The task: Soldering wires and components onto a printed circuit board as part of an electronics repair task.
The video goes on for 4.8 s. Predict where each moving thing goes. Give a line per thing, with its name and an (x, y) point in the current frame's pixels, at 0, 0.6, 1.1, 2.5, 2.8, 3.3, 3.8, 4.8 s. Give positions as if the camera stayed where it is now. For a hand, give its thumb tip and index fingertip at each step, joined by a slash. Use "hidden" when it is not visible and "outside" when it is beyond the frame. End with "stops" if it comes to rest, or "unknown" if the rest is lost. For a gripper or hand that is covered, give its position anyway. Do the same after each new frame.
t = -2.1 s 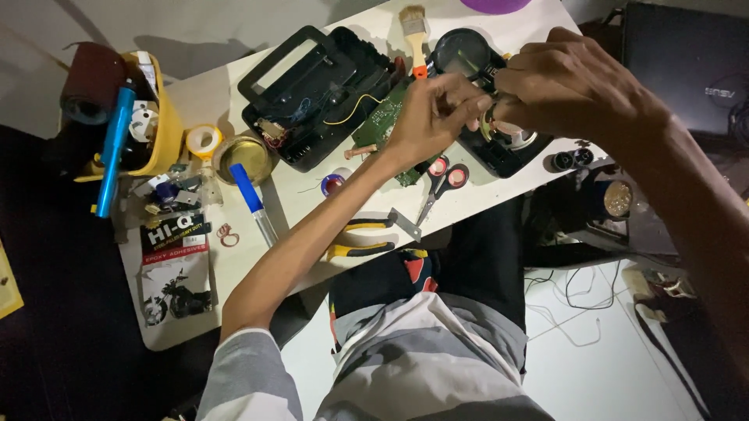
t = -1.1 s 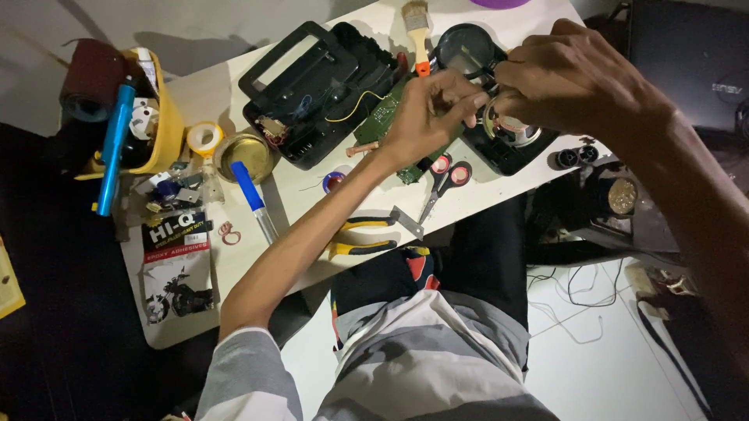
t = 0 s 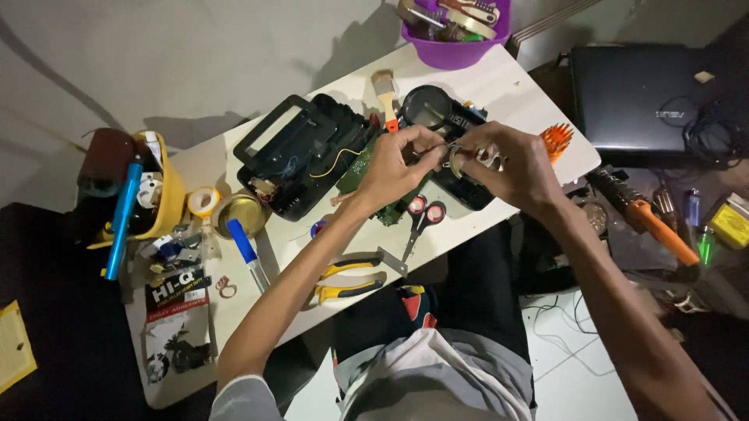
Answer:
left hand: (436, 150)/(443, 145) (441, 150)/(448, 147) (448, 151)/(452, 148) (449, 158)/(452, 155) (448, 158)/(453, 157) (449, 156)/(453, 152) (450, 156)/(455, 152) (450, 152)/(458, 145)
right hand: (459, 162)/(458, 144) (456, 153)/(457, 151) (462, 154)/(451, 160) (458, 162)/(454, 164) (458, 168)/(463, 158) (455, 170)/(455, 158) (463, 163)/(464, 160) (460, 161)/(464, 159)

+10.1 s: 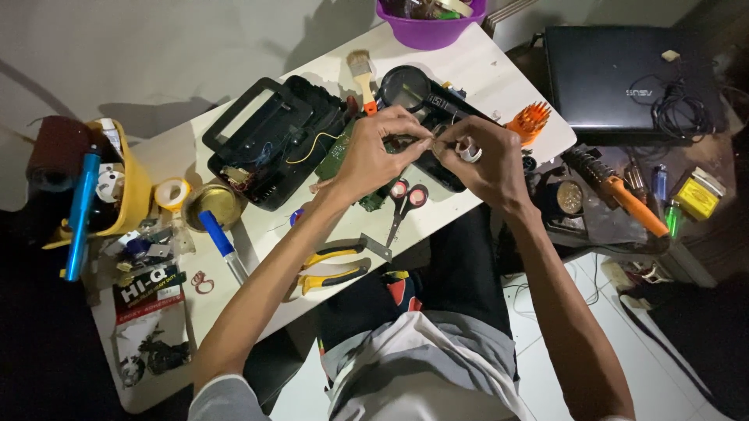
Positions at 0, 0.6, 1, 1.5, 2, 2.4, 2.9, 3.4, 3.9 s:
right hand: (435, 146)/(434, 141) (436, 146)/(436, 138) (435, 143)/(434, 140) (435, 144)/(436, 139) (438, 144)/(439, 142) (433, 144)/(436, 141) (439, 156)/(444, 147) (327, 284)/(325, 246) (327, 282)/(321, 245)

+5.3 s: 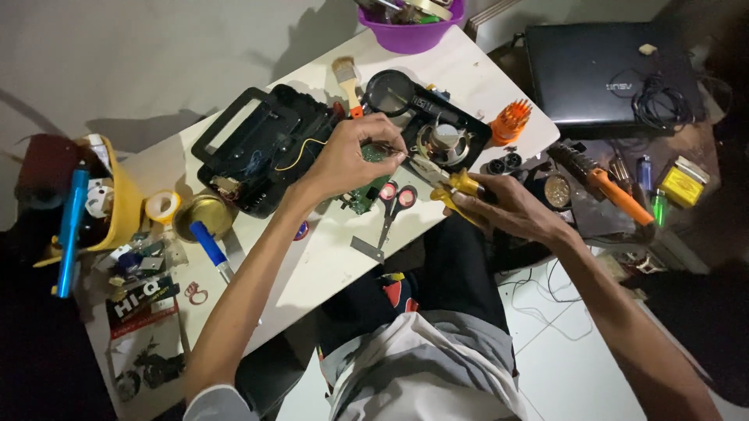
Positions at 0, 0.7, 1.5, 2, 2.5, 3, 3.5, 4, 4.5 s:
right hand: (455, 198)/(469, 216) (460, 187)/(474, 208) (457, 191)/(468, 210) (458, 191)/(470, 211) (457, 194)/(471, 212) (458, 191)/(475, 212) (459, 195)/(474, 218) (450, 196)/(463, 217) (471, 190)/(461, 158)

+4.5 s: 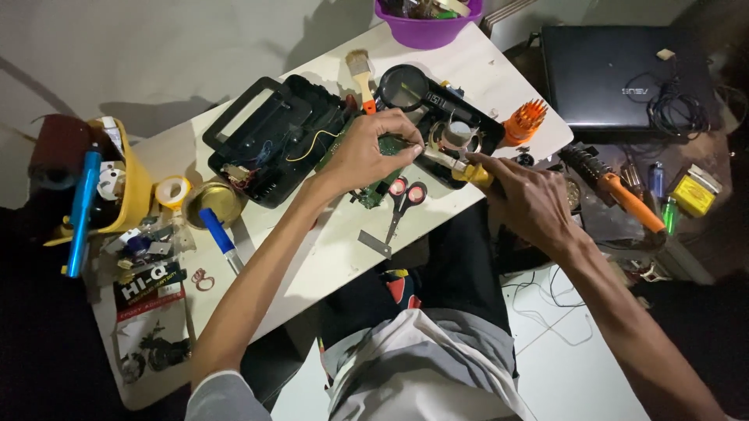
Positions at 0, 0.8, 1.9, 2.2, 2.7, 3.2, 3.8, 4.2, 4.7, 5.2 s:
yellow-handled pliers: (467, 171) (493, 163) (476, 146) (475, 147) (476, 148) (474, 155) (470, 163) (466, 177) (472, 145) (471, 146)
right hand: (482, 188)/(473, 156) (493, 171)/(485, 176) (500, 159)/(489, 118) (496, 154)/(490, 118) (494, 153)/(492, 127) (482, 165)/(490, 146) (454, 182)/(474, 201) (457, 175)/(463, 195) (493, 161)/(478, 125) (500, 157)/(481, 115)

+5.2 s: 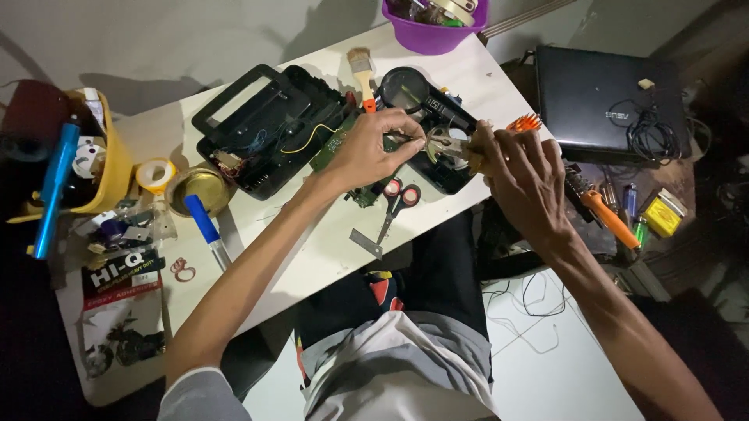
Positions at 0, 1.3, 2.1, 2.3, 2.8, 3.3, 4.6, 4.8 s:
yellow-handled pliers: (469, 153) (468, 175) (466, 153) (466, 154) (472, 175) (490, 162) (442, 161) (453, 161)
right hand: (495, 166)/(483, 124) (449, 188)/(465, 199) (486, 166)/(476, 129) (483, 167)/(474, 131) (455, 188)/(466, 201) (470, 174)/(470, 190) (432, 154)/(432, 138) (430, 156)/(441, 130)

